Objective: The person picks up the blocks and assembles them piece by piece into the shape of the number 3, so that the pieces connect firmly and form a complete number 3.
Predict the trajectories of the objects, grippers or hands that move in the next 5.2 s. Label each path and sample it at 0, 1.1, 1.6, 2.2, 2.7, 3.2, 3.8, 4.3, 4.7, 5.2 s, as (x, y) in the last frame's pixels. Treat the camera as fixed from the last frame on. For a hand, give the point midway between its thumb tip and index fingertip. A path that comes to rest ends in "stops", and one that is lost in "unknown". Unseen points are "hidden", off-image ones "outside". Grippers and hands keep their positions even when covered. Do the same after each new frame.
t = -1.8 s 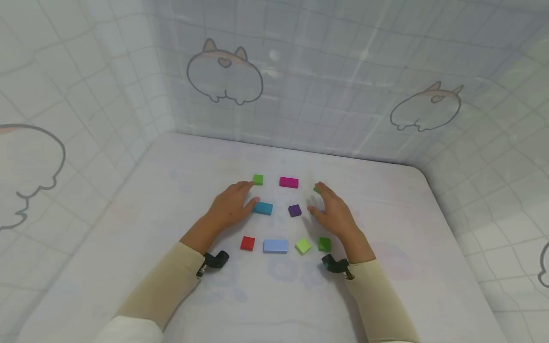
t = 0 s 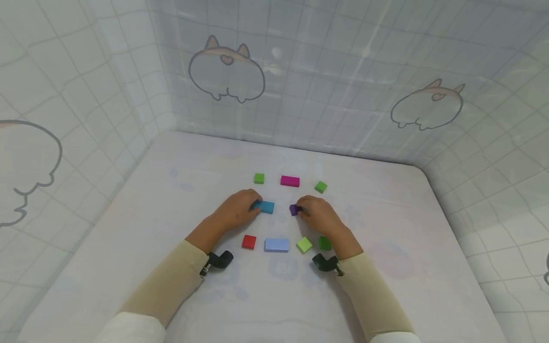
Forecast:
teal rectangular block: (264, 207) (268, 206) (270, 205) (272, 205) (273, 205) stops
left hand: (253, 207) (257, 207) (259, 207) (260, 207) (261, 206) stops

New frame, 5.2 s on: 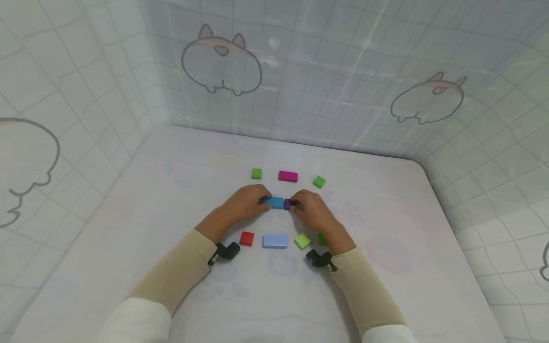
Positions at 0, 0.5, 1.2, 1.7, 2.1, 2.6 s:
right hand: (283, 207) (283, 206) (282, 205) (282, 205) (285, 202) (296, 192)

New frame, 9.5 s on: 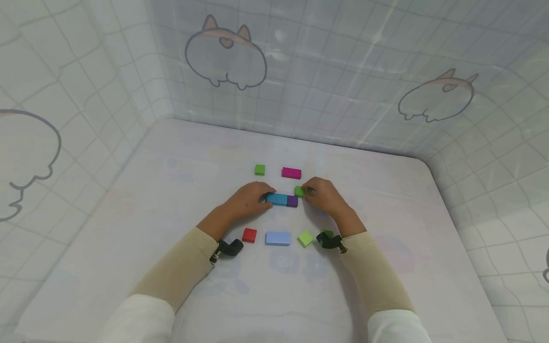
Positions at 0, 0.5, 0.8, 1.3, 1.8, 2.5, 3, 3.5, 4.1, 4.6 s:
right hand: (296, 193) (295, 194) (294, 194) (295, 194) (305, 198) (319, 206) (319, 209) (316, 210) (313, 211) (311, 213)

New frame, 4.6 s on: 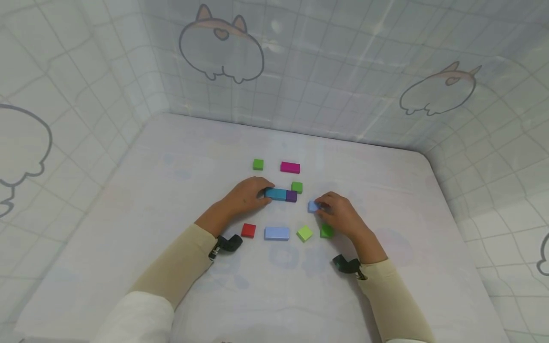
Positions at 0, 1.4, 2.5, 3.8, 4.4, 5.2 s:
light blue square block: (313, 207) (300, 209) (297, 206) stops
right hand: (309, 210) (296, 211) (291, 210) (291, 209) (294, 215) (297, 226)

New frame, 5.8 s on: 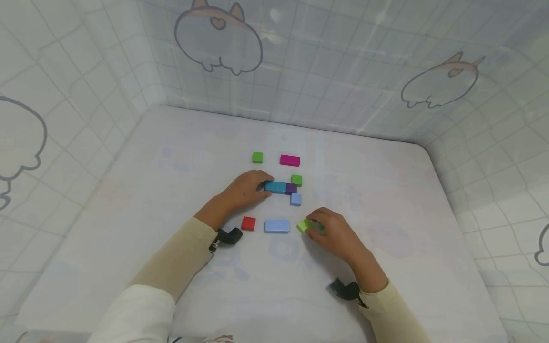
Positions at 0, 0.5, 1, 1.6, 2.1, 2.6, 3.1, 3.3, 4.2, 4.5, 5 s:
green square block: (322, 225) (322, 225) (322, 225) (324, 226) (323, 222) (320, 217) (315, 216) (313, 215) (308, 215) (306, 217) (302, 218)
right hand: (299, 228) (307, 224) (317, 226) (321, 228) (320, 226) (316, 222) (313, 219) (311, 217) (305, 218) (303, 218) (299, 220)

